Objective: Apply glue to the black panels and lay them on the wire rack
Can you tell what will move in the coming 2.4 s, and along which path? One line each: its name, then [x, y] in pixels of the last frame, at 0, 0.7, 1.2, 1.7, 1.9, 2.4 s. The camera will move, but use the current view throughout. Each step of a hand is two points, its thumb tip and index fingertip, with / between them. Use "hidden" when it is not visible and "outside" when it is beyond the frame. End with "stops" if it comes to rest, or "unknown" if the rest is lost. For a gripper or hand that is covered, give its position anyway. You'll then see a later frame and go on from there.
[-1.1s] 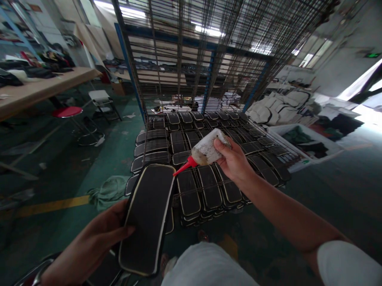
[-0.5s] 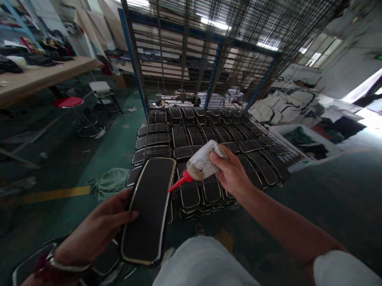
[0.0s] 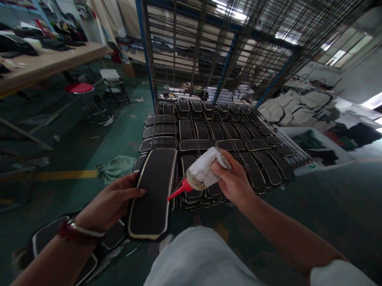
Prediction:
white glue bottle with red nozzle: [204, 171] [199, 179] [188, 149] [183, 163] [188, 161] [211, 182]
black panel with white edging: [153, 193] [143, 184] [153, 185] [146, 191] [145, 194] [175, 196]
left hand: [151, 194]/[153, 176] [137, 184]/[135, 173] [146, 187]/[150, 172] [140, 200]/[147, 178] [138, 202]/[148, 180] [169, 202]/[174, 184]
right hand: [212, 164]/[210, 154] [207, 178]/[208, 159] [195, 142]/[197, 142] [186, 158]/[191, 148] [189, 163]/[200, 147] [216, 169]/[207, 174]

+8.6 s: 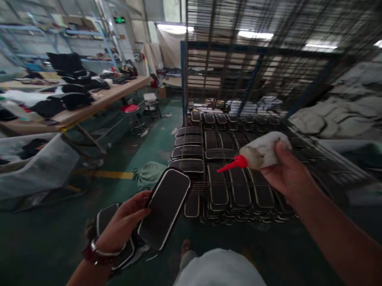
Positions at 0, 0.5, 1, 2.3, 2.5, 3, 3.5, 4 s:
white glue bottle with red nozzle: [263, 152] [317, 152] [327, 149] [325, 155] [329, 158] [327, 155] [316, 159] [302, 174]
black panel with white edging: [164, 208] [228, 205] [237, 201] [235, 205] [233, 203] [231, 194] [231, 194] [225, 194]
left hand: [154, 210]/[155, 197] [225, 198]/[223, 190] [235, 192]/[236, 185] [227, 189]/[233, 183] [226, 187]/[229, 180] [229, 187]/[219, 173] [230, 188]/[218, 171] [225, 186]/[215, 170]
right hand: [276, 142]/[268, 142] [330, 149]/[312, 131] [341, 142]/[317, 133] [346, 147]/[321, 142] [349, 152]/[327, 143] [354, 147]/[331, 145] [343, 152]/[323, 152] [322, 170]/[307, 163]

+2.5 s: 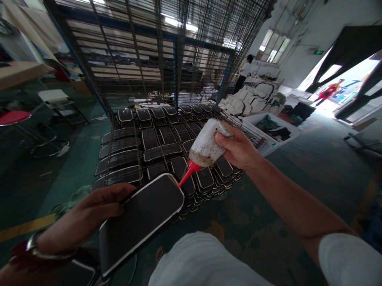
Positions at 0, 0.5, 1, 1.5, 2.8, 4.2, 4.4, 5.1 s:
white glue bottle with red nozzle: [208, 145] [212, 141] [207, 147] [197, 165] [193, 178] [188, 181] [182, 185] [164, 188]
black panel with white edging: [142, 222] [138, 213] [136, 214] [134, 215] [115, 204] [116, 193] [114, 188] [144, 176]
left hand: [130, 208]/[139, 194] [129, 208]/[124, 191] [129, 209]/[123, 189] [128, 207]/[126, 187] [101, 213]/[88, 205] [108, 210]/[91, 208] [109, 207]/[96, 203] unknown
right hand: [212, 138]/[209, 130] [219, 132]/[216, 131] [216, 137]/[214, 138] [204, 158]/[203, 151] [200, 178]/[202, 159] [198, 180]/[199, 163] [193, 175]/[192, 170] [183, 176]/[168, 177]

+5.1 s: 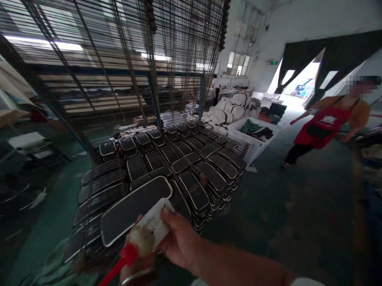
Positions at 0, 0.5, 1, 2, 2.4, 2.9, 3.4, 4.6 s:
white glue bottle with red nozzle: [149, 230] [173, 204] [189, 175] [191, 179] [193, 176] [191, 179] [189, 184] [182, 225]
black panel with white edging: [126, 221] [145, 207] [124, 245] [120, 282] [119, 283] [117, 282] [120, 275] [122, 259]
right hand: [167, 212]/[154, 214] [173, 186]/[171, 188] [192, 162]/[186, 164] [197, 172]/[191, 158] [198, 169]/[197, 163] [197, 168]/[197, 165] [194, 176]/[195, 171] [191, 221]/[187, 193]

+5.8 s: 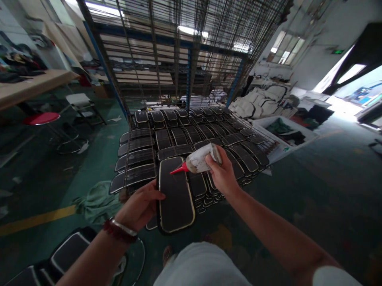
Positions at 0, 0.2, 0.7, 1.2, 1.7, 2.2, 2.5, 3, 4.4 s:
white glue bottle with red nozzle: [201, 159] [201, 173] [211, 169] [236, 168] [295, 172] [359, 159] [327, 173] [370, 176] [314, 178]
black panel with white edging: [175, 194] [172, 194] [171, 194] [208, 184] [264, 170] [296, 174] [296, 168] [283, 166] [281, 168]
left hand: [169, 198]/[174, 181] [166, 200]/[173, 180] [167, 200]/[176, 181] [204, 190]/[206, 177] [264, 170]/[255, 164] [297, 174]/[288, 168] [298, 170]/[288, 164] [281, 167]/[276, 161] [274, 171]/[266, 164]
right hand: [206, 157]/[209, 148] [207, 168]/[207, 156] [216, 170]/[221, 155] [249, 156]/[246, 156] [304, 172]/[297, 167] [374, 159]/outside [343, 165]/[332, 166] [380, 181]/[364, 170] [320, 173]/[308, 172]

